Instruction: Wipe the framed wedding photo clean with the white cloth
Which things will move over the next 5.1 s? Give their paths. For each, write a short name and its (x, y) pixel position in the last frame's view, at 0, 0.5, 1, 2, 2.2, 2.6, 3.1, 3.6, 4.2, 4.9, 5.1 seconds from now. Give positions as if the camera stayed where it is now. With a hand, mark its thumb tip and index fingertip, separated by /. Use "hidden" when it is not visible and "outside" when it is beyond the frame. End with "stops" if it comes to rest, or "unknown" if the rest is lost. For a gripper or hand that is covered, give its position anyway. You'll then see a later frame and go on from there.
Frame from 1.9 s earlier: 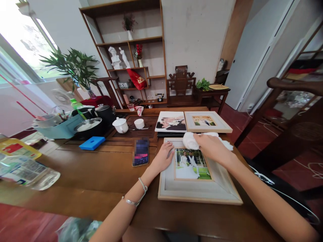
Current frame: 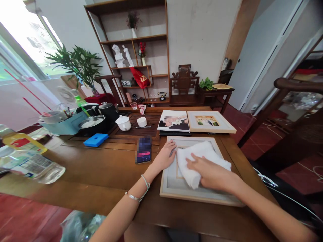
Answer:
white cloth: (199, 162) (216, 138) (198, 155) (205, 149) (217, 147) (198, 166) (206, 156) (198, 155) (194, 170) (194, 174) (199, 168)
right hand: (206, 173)/(187, 167) (217, 149)/(205, 140) (206, 166)/(191, 157) (208, 161)/(197, 156) (215, 155)/(205, 150) (202, 181)/(188, 171) (207, 174)/(193, 164) (210, 162)/(193, 156) (205, 180)/(192, 175) (204, 187)/(186, 185) (211, 177)/(194, 172)

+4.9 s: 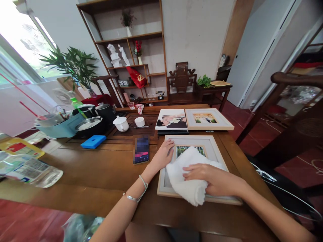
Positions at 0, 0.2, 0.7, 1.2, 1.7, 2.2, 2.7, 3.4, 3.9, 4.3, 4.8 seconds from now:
white cloth: (192, 173) (196, 166) (191, 178) (194, 163) (194, 161) (196, 155) (194, 161) (191, 172) (195, 165) (199, 155) (191, 174)
right hand: (201, 186)/(184, 184) (209, 175)/(192, 171) (203, 190)/(187, 190) (200, 176)/(188, 174) (200, 174)/(188, 172) (204, 167)/(188, 160) unknown

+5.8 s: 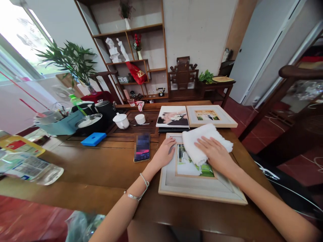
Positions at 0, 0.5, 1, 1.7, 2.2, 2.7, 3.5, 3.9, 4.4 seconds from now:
white cloth: (204, 142) (210, 169) (207, 151) (207, 154) (207, 155) (207, 155) (208, 149) (205, 149) (199, 171)
right hand: (212, 154)/(196, 145) (217, 174)/(206, 174) (210, 163)/(200, 158) (209, 166)/(199, 163) (209, 166)/(199, 164) (205, 166)/(198, 163) (210, 161)/(201, 159) (210, 160)/(197, 155) (200, 185)/(183, 167)

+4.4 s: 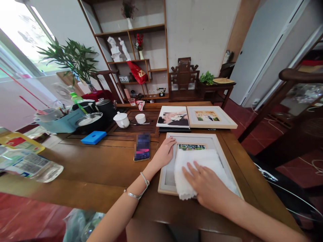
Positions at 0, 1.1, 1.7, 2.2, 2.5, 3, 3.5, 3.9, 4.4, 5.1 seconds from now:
white cloth: (199, 171) (194, 174) (184, 138) (198, 161) (210, 181) (208, 138) (208, 168) (216, 142) (217, 150) (214, 162)
right hand: (200, 185)/(183, 167) (193, 187)/(178, 182) (187, 146)/(174, 139) unknown

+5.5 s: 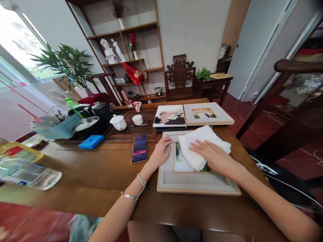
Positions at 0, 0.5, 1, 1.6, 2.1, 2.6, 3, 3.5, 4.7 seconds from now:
white cloth: (201, 146) (194, 175) (208, 138) (188, 173) (214, 169) (193, 156) (191, 160) (206, 134) (189, 137)
right hand: (210, 157)/(189, 151) (202, 182)/(191, 180) (209, 147)/(198, 138) (180, 188)/(170, 177) (210, 181)/(193, 175) (192, 165)/(179, 160) (201, 171)/(179, 167) (209, 146)/(193, 138) (194, 146)/(177, 142)

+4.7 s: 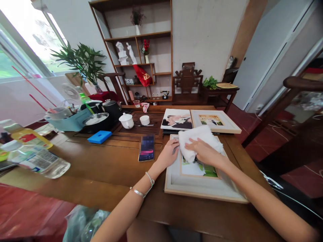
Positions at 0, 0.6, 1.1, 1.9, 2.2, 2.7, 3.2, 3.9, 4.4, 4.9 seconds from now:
white cloth: (198, 142) (205, 141) (200, 140) (194, 138) (218, 139) (195, 168) (200, 158) (207, 148) (197, 171) (213, 144)
right hand: (202, 151)/(185, 145) (206, 144)/(195, 139) unknown

